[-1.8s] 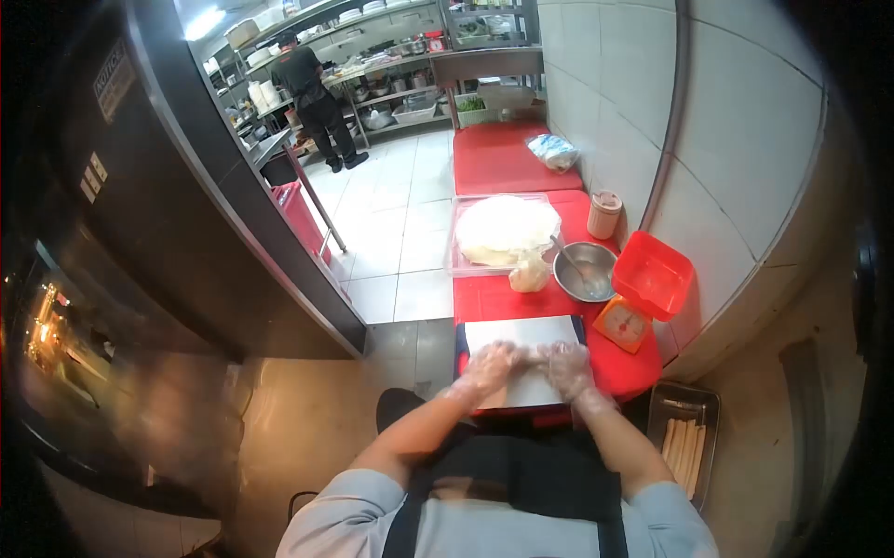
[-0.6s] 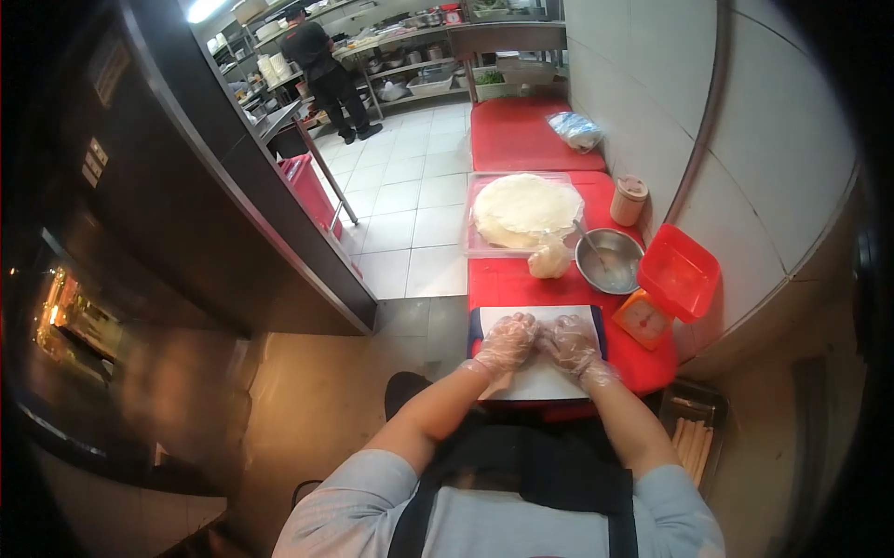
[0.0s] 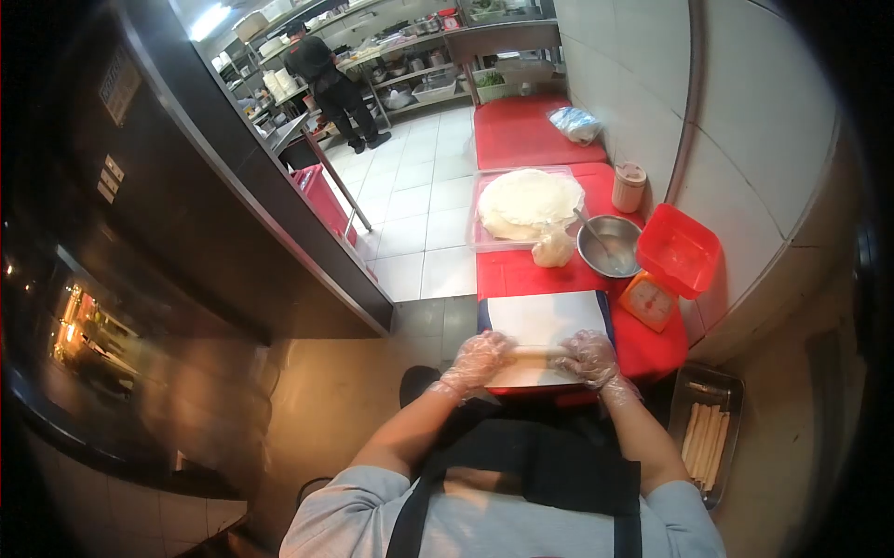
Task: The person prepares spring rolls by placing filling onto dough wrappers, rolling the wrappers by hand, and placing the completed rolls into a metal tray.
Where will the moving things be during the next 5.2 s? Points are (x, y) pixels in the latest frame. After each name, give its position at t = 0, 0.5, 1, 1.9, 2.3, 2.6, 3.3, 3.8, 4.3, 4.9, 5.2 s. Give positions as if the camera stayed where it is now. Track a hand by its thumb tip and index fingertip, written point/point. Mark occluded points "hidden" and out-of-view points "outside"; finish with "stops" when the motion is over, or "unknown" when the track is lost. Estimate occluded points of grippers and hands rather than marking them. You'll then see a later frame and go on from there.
spring roll: (536, 354) (550, 342) (550, 342) (555, 347) (551, 346) (551, 346) (551, 348) (555, 335) (551, 334) (552, 348) (550, 348)
left hand: (513, 360)/(514, 343) (534, 342)/(534, 331) (530, 344)/(529, 329) (528, 347)/(526, 327) (495, 317)/(495, 306) (490, 347)/(493, 342) (515, 343)/(504, 351) (487, 319)/(475, 319) (508, 341)/(507, 322) (460, 294)/(451, 284) (538, 363)/(539, 346)
right hand: (558, 362)/(565, 349) (563, 349)/(571, 332) (564, 350)/(572, 331) (592, 323)/(595, 322) (611, 313)/(610, 304) (609, 333)/(603, 344) (586, 340)/(589, 349) (614, 317)/(611, 335) (587, 342)/(592, 319) (632, 316)/(638, 310) (559, 358)/(561, 336)

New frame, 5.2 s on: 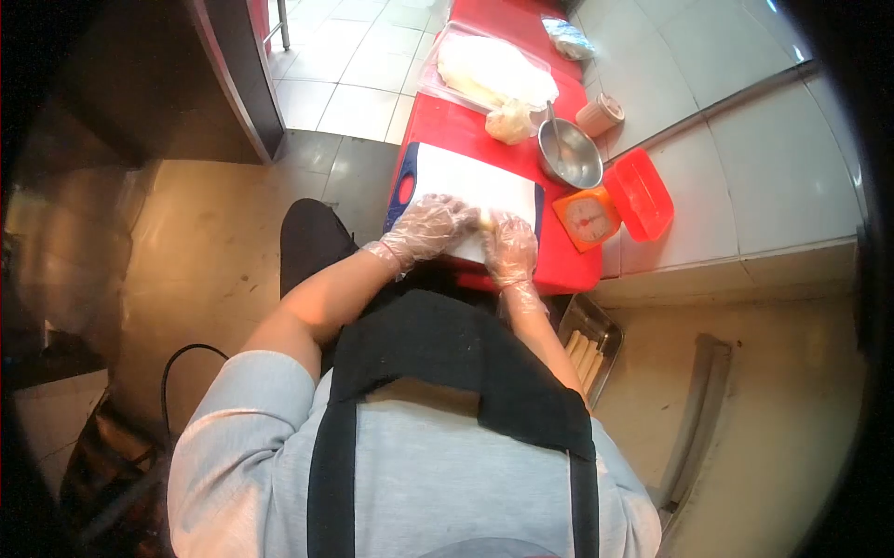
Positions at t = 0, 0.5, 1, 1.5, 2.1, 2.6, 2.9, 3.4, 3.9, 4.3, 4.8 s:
left hand: (465, 232)/(472, 215) (454, 184)/(458, 148) (456, 218)/(465, 186) (460, 219)/(470, 193) (460, 219)/(467, 186) (460, 219)/(459, 176) (454, 218)/(458, 175) (456, 222)/(461, 177) stops
right hand: (485, 234)/(494, 212) (532, 216)/(545, 197) (498, 224)/(518, 208) (503, 219)/(517, 206) (545, 231)/(560, 221) (587, 427)/(569, 416) (595, 420)/(585, 406) (595, 406)/(584, 402) (590, 415)/(582, 404) (592, 404)/(576, 396) (597, 410)/(580, 405)

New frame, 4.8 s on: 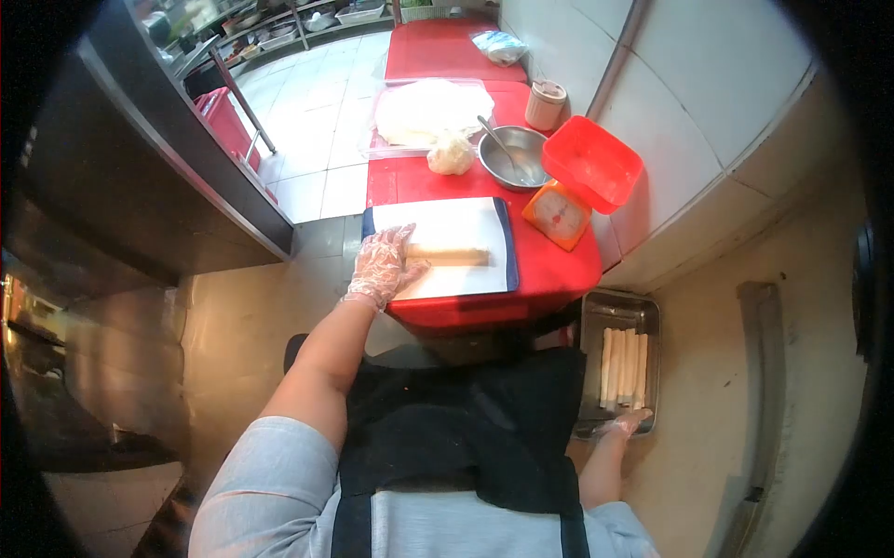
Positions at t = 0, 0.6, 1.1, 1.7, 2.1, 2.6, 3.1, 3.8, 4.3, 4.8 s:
spring roll: (444, 257) (434, 249) (421, 248) (471, 243) stops
stack of round dough wrappers: (432, 112) (432, 112) (432, 112) (432, 112) (432, 112) (432, 112) (432, 112) (453, 124) (449, 121) (449, 135)
clear plastic container: (427, 120) (427, 120) (427, 120) (427, 120) (427, 120) (427, 120) (427, 120) (427, 120) (427, 120) (449, 127)
left hand: (423, 267)/(410, 224) (422, 266)/(409, 223) (417, 263)/(406, 226) (382, 261)/(379, 214) (262, 267)/(250, 242) (248, 271)/(246, 243) (367, 125)/(370, 127) (420, 106)/(420, 107) (433, 116)/(452, 103) (449, 91)/(448, 95)
right hand: (651, 410)/(635, 409) (458, 263)/(467, 234) (406, 212)/(410, 200) (395, 202)/(410, 181) (407, 202)/(412, 180) (432, 216)/(434, 192) (429, 217)/(433, 197) (413, 172)/(432, 169) (466, 126)/(494, 121) (438, 176)/(438, 183)

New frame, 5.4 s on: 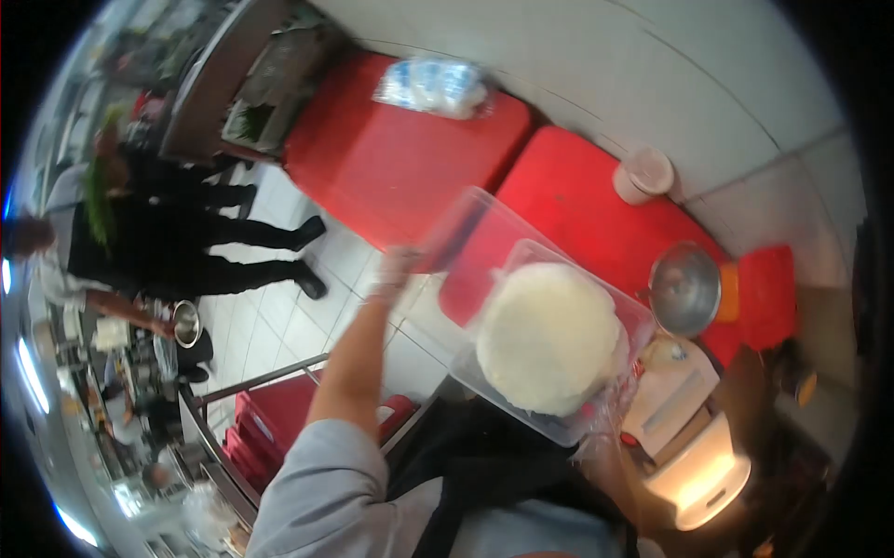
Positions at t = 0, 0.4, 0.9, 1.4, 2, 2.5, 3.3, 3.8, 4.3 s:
stack of round dough wrappers: (549, 336) (535, 303) (536, 309) (536, 305) (542, 305) (531, 302) (535, 301) (526, 316) (511, 333)
clear plastic container: (550, 343) (539, 311) (538, 326) (540, 316) (542, 310) (533, 309) (540, 307) (533, 319) (515, 334)
clear plastic lid with label: (482, 261) (438, 248) (539, 319) (540, 312) (542, 308) (533, 306) (541, 304) (533, 316) (515, 331)
left hand: (420, 254)/(420, 255) (423, 287)/(414, 288) (486, 308)/(469, 285) (475, 276)/(470, 271) (533, 280)/(529, 231) (467, 301)/(452, 271) (506, 208)/(492, 214) (484, 232)/(478, 233) (465, 266)/(462, 259)
right hand: (611, 380)/(624, 368) (589, 346)/(614, 330) (595, 328)/(607, 311) (609, 321)/(628, 304) (571, 312)/(600, 276) (598, 334)/(611, 330) (617, 294)/(624, 302) (598, 294)/(600, 297) (577, 247)/(585, 259)

